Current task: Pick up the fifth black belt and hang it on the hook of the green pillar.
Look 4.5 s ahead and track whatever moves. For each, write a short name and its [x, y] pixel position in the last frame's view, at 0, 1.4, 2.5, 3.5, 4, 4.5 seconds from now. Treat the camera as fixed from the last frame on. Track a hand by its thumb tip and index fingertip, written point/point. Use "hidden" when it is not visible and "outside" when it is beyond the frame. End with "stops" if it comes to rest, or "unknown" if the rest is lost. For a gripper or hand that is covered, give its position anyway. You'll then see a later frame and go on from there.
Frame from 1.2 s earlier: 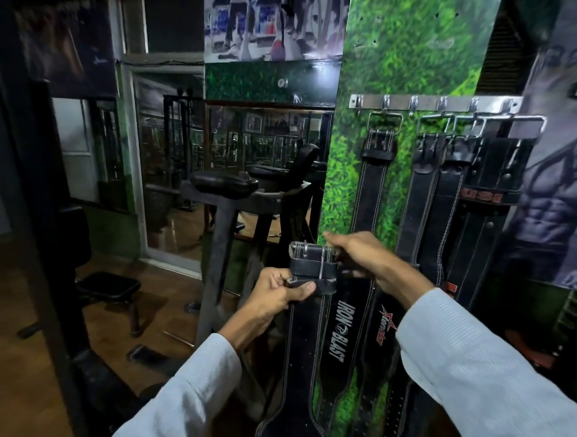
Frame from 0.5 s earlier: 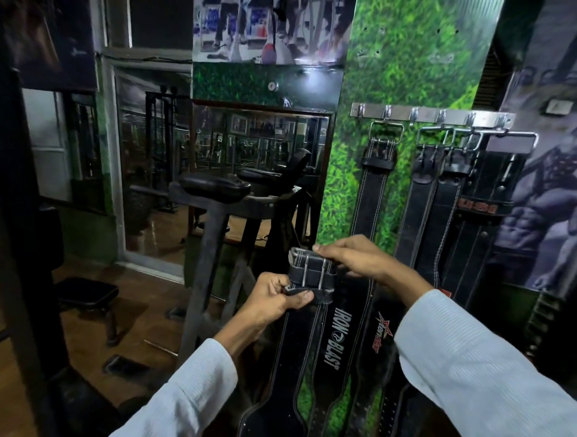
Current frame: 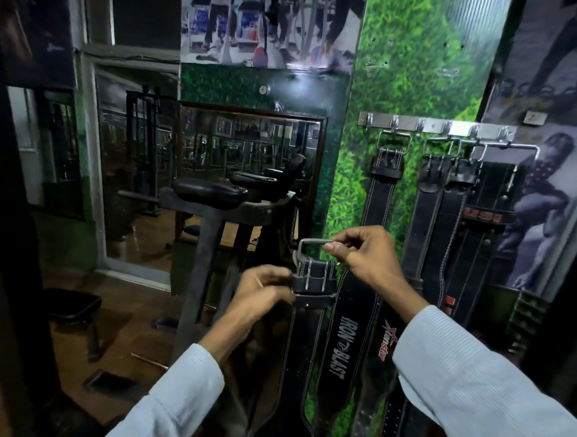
black leather USI weightlifting belt: [298, 369] [330, 252] [347, 297] [333, 373] [350, 435] outside
left hand: [296, 299]/[293, 277] [358, 130]/[355, 131] [357, 226]/[355, 224] [337, 350]/[333, 336] outside outside
right hand: [324, 245]/[329, 244] [381, 134]/[382, 132] [348, 274]/[351, 265] [374, 384]/[369, 368] outside outside

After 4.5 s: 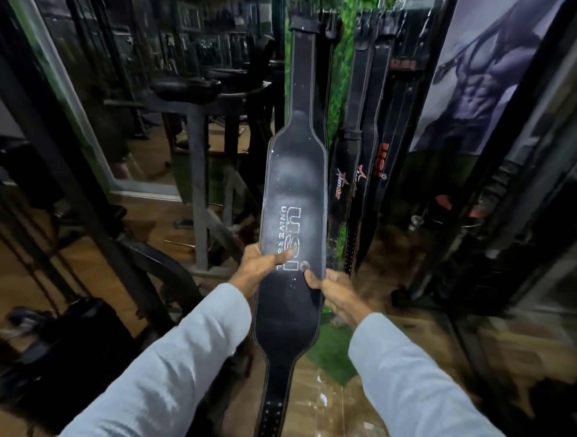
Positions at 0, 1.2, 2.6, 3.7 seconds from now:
black leather USI weightlifting belt: [292, 230] [287, 231] [287, 260] [287, 251]
left hand: [295, 252]/[290, 244] [274, 306]/[268, 295] [277, 406]/[275, 402] outside
right hand: [296, 266]/[308, 265] [273, 337]/[280, 327] outside/[276, 432] outside

